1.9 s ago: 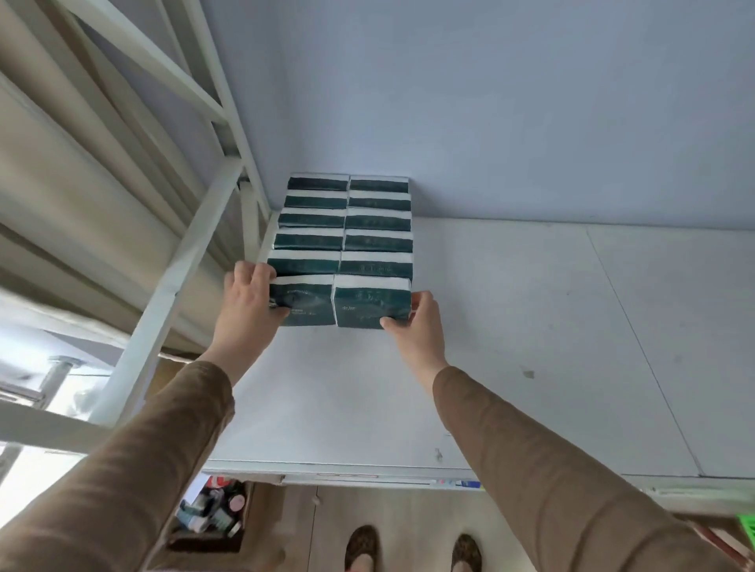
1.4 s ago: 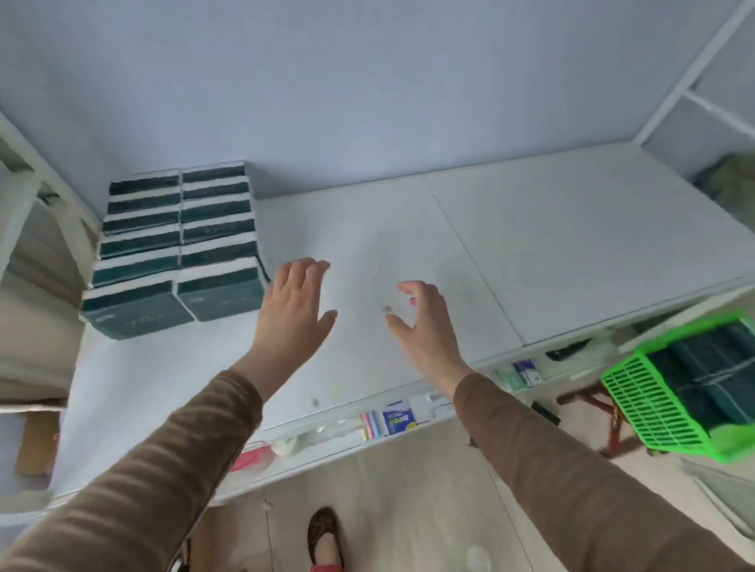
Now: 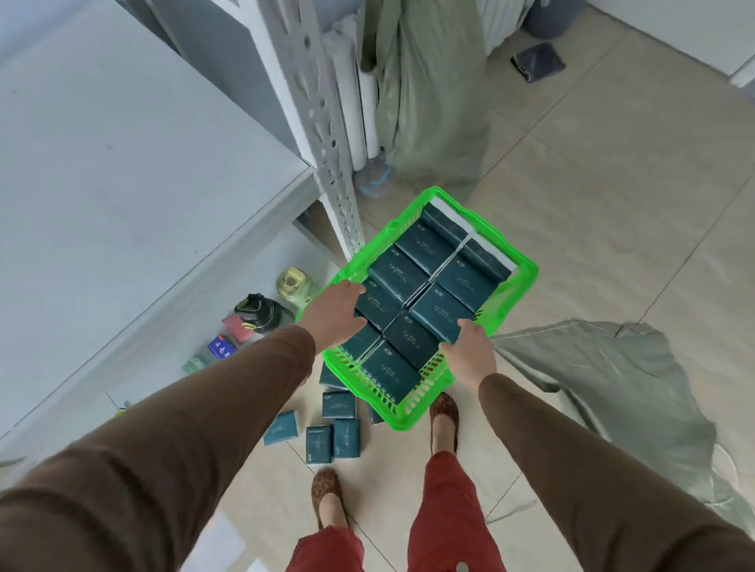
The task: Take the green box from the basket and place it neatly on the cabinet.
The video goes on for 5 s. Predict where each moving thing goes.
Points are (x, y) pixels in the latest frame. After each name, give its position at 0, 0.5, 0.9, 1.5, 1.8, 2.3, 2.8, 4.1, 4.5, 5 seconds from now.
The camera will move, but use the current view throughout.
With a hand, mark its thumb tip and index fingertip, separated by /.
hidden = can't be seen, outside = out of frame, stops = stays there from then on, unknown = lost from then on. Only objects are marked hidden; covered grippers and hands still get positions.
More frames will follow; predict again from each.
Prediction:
dark green box: (375, 303) (406, 281) (384, 295) outside outside outside outside outside stops
dark green box: (441, 313) (435, 308) (425, 315) outside outside outside outside outside stops
left hand: (362, 318)/(361, 287) (384, 269)/(401, 252) (369, 315)/(361, 293) outside outside outside outside outside outside (398, 352)/(395, 325)
right hand: (446, 344)/(461, 322) (448, 343)/(453, 308) (430, 336)/(445, 316) outside outside outside outside outside outside/(162, 546) (467, 346)/(471, 323)

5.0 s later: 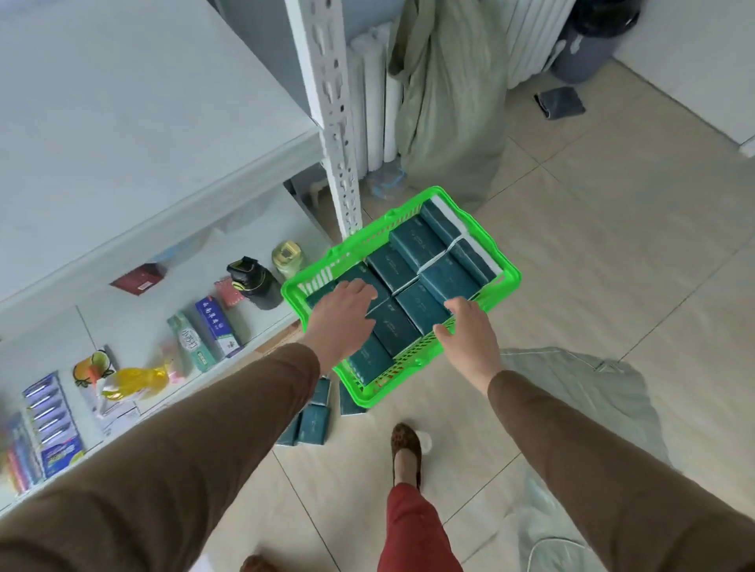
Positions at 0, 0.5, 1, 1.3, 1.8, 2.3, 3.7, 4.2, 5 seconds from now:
dark green box: (416, 242) (434, 244) (408, 263) (279, 293) outside outside outside stops
dark green box: (448, 281) (448, 272) (431, 290) (351, 300) outside outside outside stops
left hand: (371, 319)/(374, 295) (410, 238)/(425, 224) (384, 272)/(385, 256) (272, 316)/(255, 286) outside outside outside outside (409, 247)/(422, 220)
right hand: (438, 327)/(446, 307) (449, 302)/(468, 281) (440, 311)/(451, 291) (367, 319)/(380, 282) outside outside outside outside (475, 286)/(488, 264)

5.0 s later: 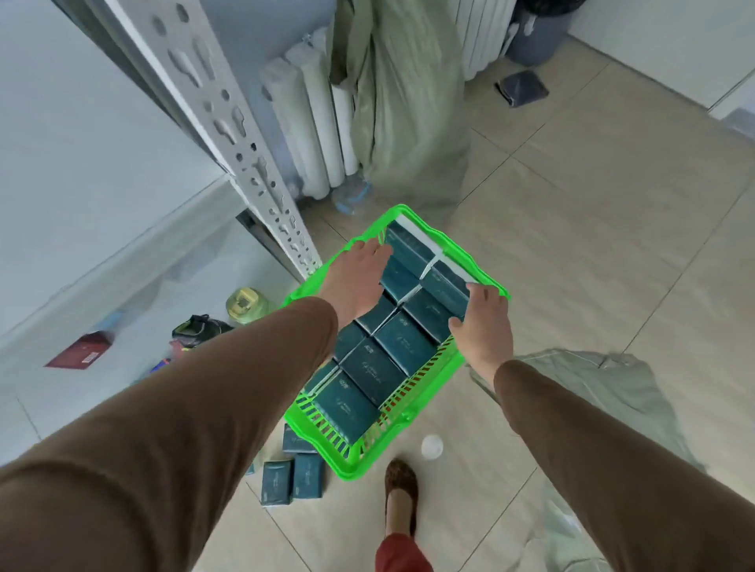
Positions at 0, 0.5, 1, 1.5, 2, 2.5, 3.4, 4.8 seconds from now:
dark green box: (410, 245) (415, 264) (306, 321) outside outside outside outside outside
dark green box: (448, 284) (446, 292) (382, 305) outside outside outside outside outside
left hand: (375, 286)/(385, 252) (387, 255)/(407, 236) (285, 351)/(275, 317) outside unknown
right hand: (457, 321)/(469, 291) (457, 321)/(472, 302) (379, 335)/(396, 308) outside outside outside outside (353, 424)/(365, 401)

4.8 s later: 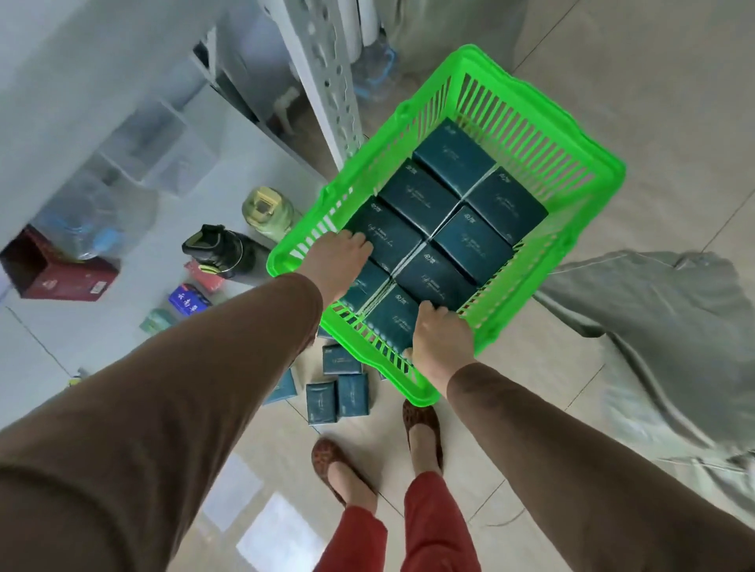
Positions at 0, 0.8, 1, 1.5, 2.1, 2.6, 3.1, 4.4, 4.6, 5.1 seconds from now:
dark green box: (360, 283) (176, 311) outside hidden outside outside stops
dark green box: (395, 317) (341, 293) outside hidden outside outside stops
dark green box: hidden hidden hidden hidden hidden hidden hidden (360, 246) (97, 338) hidden
dark green box: hidden hidden hidden hidden hidden hidden hidden (427, 274) (320, 276) outside
left hand: (340, 274)/(357, 252) (182, 331)/(139, 299) outside unknown
right hand: (414, 345)/(427, 319) (368, 330)/(403, 231) outside unknown

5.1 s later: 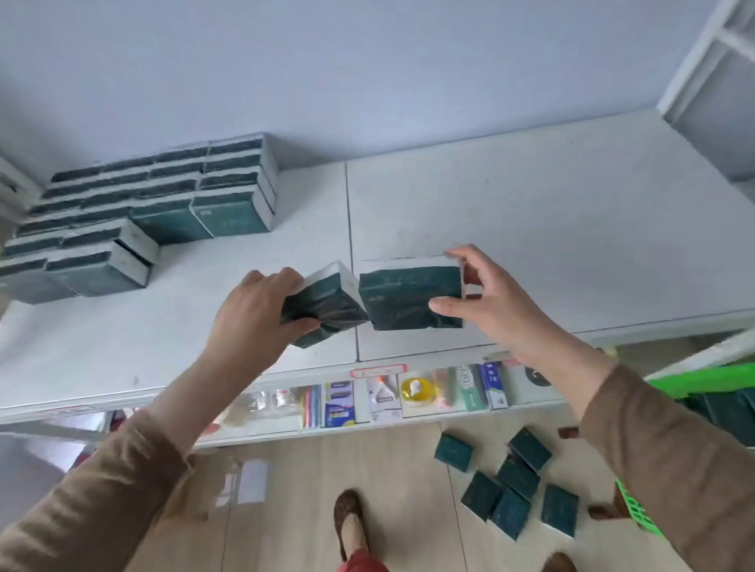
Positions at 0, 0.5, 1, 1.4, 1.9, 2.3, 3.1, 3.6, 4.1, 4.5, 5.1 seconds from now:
dark green box: (326, 304) (169, 239) (171, 233) (155, 231) stops
dark green box: (410, 294) (231, 243) (230, 231) stops
dark green box: hidden hidden hidden hidden hidden outside outside outside (693, 438) (402, 482) (170, 296)
dark green box: hidden hidden hidden hidden hidden outside outside outside outside (516, 501) (236, 287)
left hand: (313, 321)/(299, 293) (156, 251)/(149, 223) (159, 245)/(147, 221) (192, 250)/(180, 219) (458, 338)/(460, 309) (694, 461)/(696, 431) (735, 422)/(750, 414) (701, 422)/(710, 417) (647, 447)/(627, 404) (374, 480)/(353, 437) (172, 316)/(154, 282)
right hand: (428, 305)/(438, 267) (236, 253)/(252, 233) (235, 232)/(252, 213) (266, 253)/(282, 231) (512, 366)/(516, 342) outside outside outside (744, 487)/outside (516, 478)/(537, 435) (277, 295)/(297, 271)

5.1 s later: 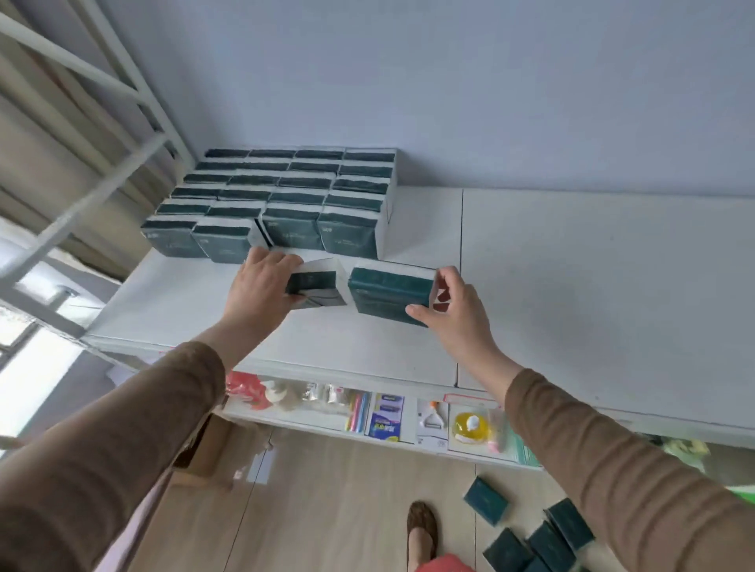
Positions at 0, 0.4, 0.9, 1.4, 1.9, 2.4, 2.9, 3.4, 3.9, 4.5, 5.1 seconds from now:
dark green box: (316, 284) (296, 244) (288, 239) (278, 243) stops
dark green box: (390, 292) (347, 256) (347, 250) (340, 250) stops
dark green box: outside outside outside outside outside outside outside outside outside (650, 507) (477, 262)
dark green box: outside outside outside outside outside outside outside outside outside outside (578, 280)
left hand: (302, 301)/(296, 266) (283, 254)/(283, 226) (279, 251)/(278, 221) (385, 310)/(397, 282) outside/(699, 567) outside outside outside outside (639, 519)/(624, 489) (460, 273)/(452, 242)
right hand: (407, 306)/(431, 288) (359, 269)/(378, 255) (352, 255)/(378, 237) (442, 336)/(458, 313) outside outside outside outside outside outside (605, 293)/(636, 274)

